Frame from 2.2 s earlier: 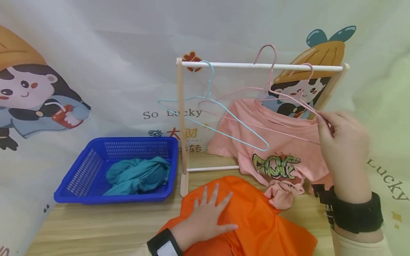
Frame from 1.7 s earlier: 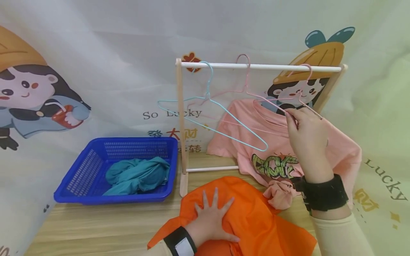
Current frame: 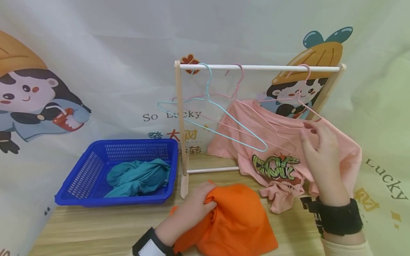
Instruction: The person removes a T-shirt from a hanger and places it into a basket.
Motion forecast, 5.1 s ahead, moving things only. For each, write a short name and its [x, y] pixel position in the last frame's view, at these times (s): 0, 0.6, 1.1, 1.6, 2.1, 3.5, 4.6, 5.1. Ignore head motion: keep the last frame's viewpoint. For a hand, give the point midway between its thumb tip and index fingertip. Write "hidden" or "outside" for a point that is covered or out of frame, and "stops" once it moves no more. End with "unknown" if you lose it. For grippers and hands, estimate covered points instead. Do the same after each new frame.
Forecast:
orange T-shirt: [231, 219] [185, 179] [157, 163] [119, 143] [133, 163] [135, 167] [126, 170] [126, 169]
pink printed T-shirt: [286, 155] [286, 155] [286, 155] [287, 155] [287, 156] [289, 152] [297, 173] [300, 182]
pink wire hanger: [295, 117] [295, 117] [295, 117] [296, 117] [296, 118] [301, 114] [297, 150] [303, 164]
left hand: [213, 192] [166, 158] [132, 139] [100, 128] [123, 150] [137, 147] [159, 153] [162, 156]
right hand: [290, 126] [314, 121] [323, 126] [321, 129] [321, 129] [330, 128] [332, 158] [339, 175]

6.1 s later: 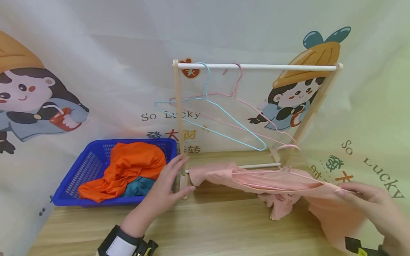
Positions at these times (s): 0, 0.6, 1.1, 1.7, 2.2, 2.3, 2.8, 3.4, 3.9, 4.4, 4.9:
pink printed T-shirt: [282, 191] [251, 196] [241, 195] [237, 197] [237, 195] [236, 194] [232, 194] [230, 199] [226, 207] [228, 207] [234, 200]
pink wire hanger: [279, 181] [249, 174] [243, 172] [243, 174] [252, 171] [254, 171] [258, 156] [246, 173] [238, 179] [232, 179] [222, 174]
left hand: [189, 169] [186, 173] [182, 178] [182, 180] [172, 174] [170, 174] [167, 176] [170, 171] [185, 169] [185, 176] [175, 173]
right hand: [322, 186] [284, 173] [257, 167] [237, 159] [251, 154] [254, 153] [266, 144] [247, 156] [236, 163] [230, 165] [252, 168]

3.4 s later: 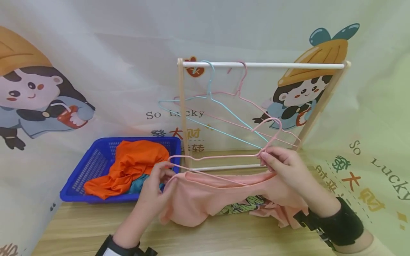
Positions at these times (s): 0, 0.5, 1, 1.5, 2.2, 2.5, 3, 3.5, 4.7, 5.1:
pink printed T-shirt: [234, 198] [230, 206] [232, 206] [237, 200] [239, 200] [240, 203] [245, 208] stops
pink wire hanger: [250, 172] [241, 178] [235, 178] [226, 173] [211, 170] [209, 170] [210, 165] [219, 168] hidden hidden
left hand: [173, 169] [189, 167] [189, 174] [179, 171] [165, 170] [163, 170] [165, 168] [173, 169] [217, 194] [230, 203]
right hand: [252, 155] [239, 162] [234, 164] [256, 167] [273, 170] [274, 176] [268, 171] [275, 166] unknown

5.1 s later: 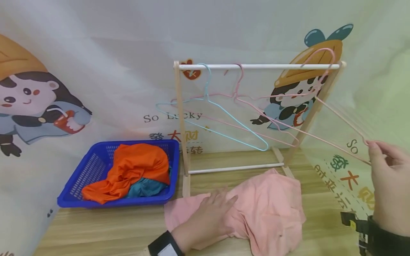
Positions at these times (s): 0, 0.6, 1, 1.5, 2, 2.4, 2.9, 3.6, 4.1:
pink printed T-shirt: [247, 210] [247, 210] [246, 211] [247, 213] [250, 212] [235, 200] [179, 179] [99, 113] hidden
left hand: [229, 205] [238, 211] [238, 211] [228, 209] [222, 191] [208, 173] [160, 142] [60, 72] unknown

